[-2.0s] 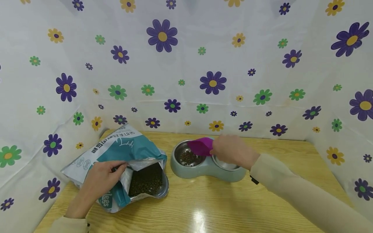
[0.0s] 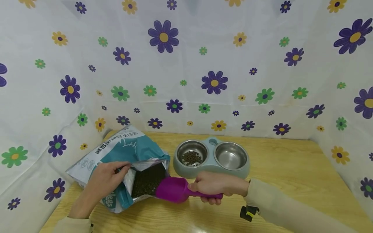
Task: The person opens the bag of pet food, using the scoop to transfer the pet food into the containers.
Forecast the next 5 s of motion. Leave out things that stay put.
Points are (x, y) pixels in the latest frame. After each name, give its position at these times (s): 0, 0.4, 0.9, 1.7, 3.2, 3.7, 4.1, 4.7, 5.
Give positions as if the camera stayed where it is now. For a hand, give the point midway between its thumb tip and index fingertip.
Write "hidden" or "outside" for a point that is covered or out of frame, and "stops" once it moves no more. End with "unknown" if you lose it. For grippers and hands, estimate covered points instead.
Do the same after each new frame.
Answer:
purple plastic scoop: (179, 190) (177, 190) (173, 191) (163, 187) (172, 187) (189, 181) (209, 164) (213, 152) (212, 151)
right hand: (188, 189) (185, 189) (178, 189) (171, 190) (187, 193) (204, 188) (222, 173) (226, 159) (224, 158)

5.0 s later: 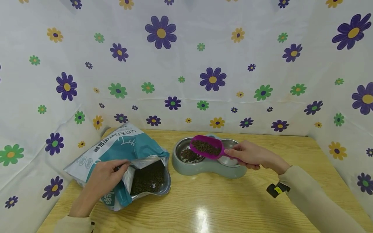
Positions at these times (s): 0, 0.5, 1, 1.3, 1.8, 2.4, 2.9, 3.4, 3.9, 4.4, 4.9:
purple plastic scoop: (211, 148) (206, 146) (204, 147) (203, 146) (206, 144) (207, 142) (211, 143) (210, 151) (196, 174) (184, 181) (179, 190)
right hand: (223, 155) (214, 152) (212, 153) (211, 152) (210, 152) (212, 151) (219, 152) (220, 161) (210, 181) (197, 186) (190, 188)

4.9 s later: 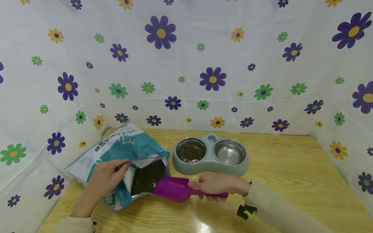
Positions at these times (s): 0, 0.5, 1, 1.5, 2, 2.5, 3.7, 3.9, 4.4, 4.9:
purple plastic scoop: (179, 190) (175, 194) (167, 193) (162, 188) (159, 184) (159, 182) (176, 187) (182, 184) (203, 165) (208, 151)
right hand: (190, 188) (183, 189) (175, 188) (171, 189) (169, 186) (172, 187) (190, 194) (196, 191) (216, 175) (216, 163)

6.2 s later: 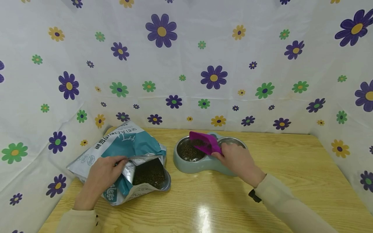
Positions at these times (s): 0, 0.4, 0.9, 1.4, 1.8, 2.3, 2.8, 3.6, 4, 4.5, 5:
purple plastic scoop: (207, 144) (206, 142) (203, 143) (202, 143) (205, 150) (192, 168) (180, 176) (172, 180) (169, 180) (168, 181) (171, 183)
right hand: (211, 154) (210, 154) (208, 155) (208, 156) (214, 161) (207, 175) (190, 183) (177, 176) (176, 176) (177, 179) (185, 185)

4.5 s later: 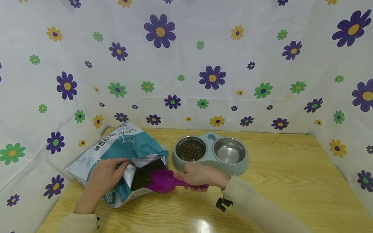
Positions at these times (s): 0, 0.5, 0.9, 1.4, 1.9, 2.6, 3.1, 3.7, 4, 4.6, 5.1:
purple plastic scoop: (167, 181) (169, 183) (170, 184) (173, 185) (181, 180) (200, 160) (205, 150) (202, 146) (201, 144) (203, 142) (204, 141)
right hand: (176, 179) (184, 185) (186, 187) (191, 189) (199, 186) (216, 170) (218, 158) (213, 147) (210, 147) stops

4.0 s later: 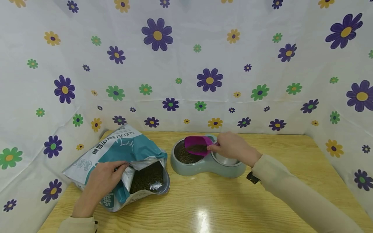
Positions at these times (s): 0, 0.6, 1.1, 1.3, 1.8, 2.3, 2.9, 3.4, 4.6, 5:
purple plastic scoop: (199, 146) (201, 144) (202, 143) (202, 143) (207, 144) (201, 144) (202, 144) (190, 170) (172, 187) (165, 188)
right hand: (208, 148) (206, 151) (206, 151) (208, 151) (219, 152) (209, 154) (212, 156) (209, 178) (182, 181) (173, 183)

